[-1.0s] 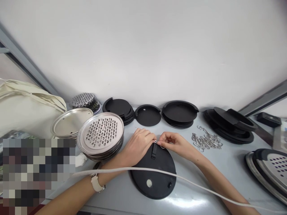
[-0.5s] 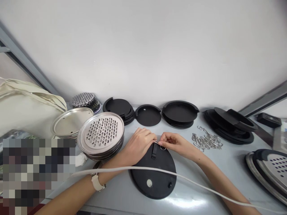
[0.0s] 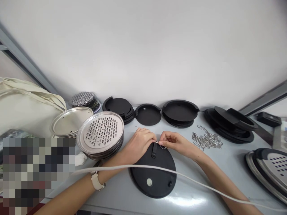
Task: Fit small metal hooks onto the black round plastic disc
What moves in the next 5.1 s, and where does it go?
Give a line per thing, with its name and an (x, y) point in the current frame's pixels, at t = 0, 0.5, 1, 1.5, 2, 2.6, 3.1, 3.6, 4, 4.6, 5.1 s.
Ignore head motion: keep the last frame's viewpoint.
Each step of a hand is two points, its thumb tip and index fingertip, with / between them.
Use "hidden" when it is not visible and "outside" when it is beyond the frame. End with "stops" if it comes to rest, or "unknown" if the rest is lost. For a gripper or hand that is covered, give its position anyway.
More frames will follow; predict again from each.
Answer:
right hand: (160, 143)/(163, 145) (160, 142)/(161, 142) (160, 143)/(156, 142) (159, 143)/(157, 143) (159, 144)/(157, 143) (159, 143)/(157, 144) (160, 143)/(158, 145) (161, 140)/(161, 144) (160, 142)/(160, 145) (161, 142)/(163, 145) (161, 145)/(164, 146)

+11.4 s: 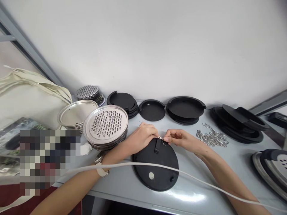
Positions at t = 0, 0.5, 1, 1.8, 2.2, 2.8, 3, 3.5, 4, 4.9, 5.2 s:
black round plastic disc with clip: (156, 164) (156, 164) (155, 164) (154, 168) (149, 183) (156, 163) stops
small metal hook: (162, 140) (162, 139) (163, 139) (161, 140) (158, 132) (166, 136) (166, 134) (164, 133) (161, 131) (164, 136) (163, 135)
left hand: (156, 134)/(158, 141) (155, 134)/(157, 140) (156, 134)/(159, 140) (156, 136)/(159, 141) (153, 130)/(156, 133) (161, 133)/(165, 135) (164, 131)/(170, 132) (159, 129)/(165, 130) (156, 131)/(160, 131) (159, 134)/(163, 136) (158, 134)/(163, 137)
right hand: (165, 139)/(168, 143) (164, 138)/(169, 143) (164, 139)/(170, 143) (163, 139)/(170, 142) (160, 159)/(161, 137) (160, 141)/(161, 132) (163, 140)/(162, 132) (166, 134)/(165, 135) (167, 132)/(168, 138) (169, 138)/(168, 141) (168, 136)/(168, 142)

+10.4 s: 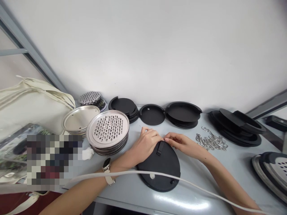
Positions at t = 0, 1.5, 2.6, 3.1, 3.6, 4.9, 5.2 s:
black round plastic disc with clip: (158, 166) (158, 166) (159, 166) (158, 167) (158, 167) (150, 153) (149, 146)
left hand: (158, 139)/(164, 143) (160, 138)/(160, 143) (159, 138)/(161, 143) (159, 138)/(162, 142) (162, 139)/(161, 140) (161, 146)/(160, 147) (160, 145)/(159, 146)
right hand: (167, 139)/(166, 144) (166, 141)/(171, 144) (166, 140)/(172, 144) (166, 140)/(168, 144) (166, 141)/(167, 145) (167, 138)/(170, 142) (168, 137)/(169, 140)

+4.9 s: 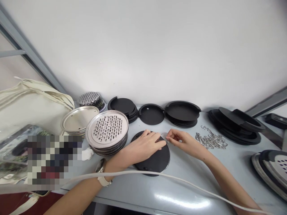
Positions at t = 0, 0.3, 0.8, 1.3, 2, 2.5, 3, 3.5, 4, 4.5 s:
black round plastic disc with clip: (150, 153) (148, 145) (148, 141) (148, 140) (148, 140) (148, 141) (147, 141) (153, 154) (154, 154) (148, 153)
small metal hook: (167, 140) (165, 136) (165, 141) (165, 148) (168, 146) (165, 141) (162, 142) (164, 137) (166, 134) (163, 138)
left hand: (160, 146)/(159, 147) (160, 144)/(158, 146) (154, 143)/(156, 144) (169, 161)/(161, 147) (164, 150)/(163, 152) (160, 139)/(160, 139) (153, 134)/(149, 127) (150, 135)/(147, 137) (167, 156)/(165, 150) (158, 144)/(157, 141)
right hand: (167, 137)/(170, 142) (167, 136)/(168, 139) (169, 140)/(168, 140) (168, 148)/(168, 148) (169, 147)/(169, 149) (170, 142)/(172, 149) (166, 142)/(167, 151) (168, 137)/(170, 144) (169, 134)/(172, 143) (166, 140)/(174, 149)

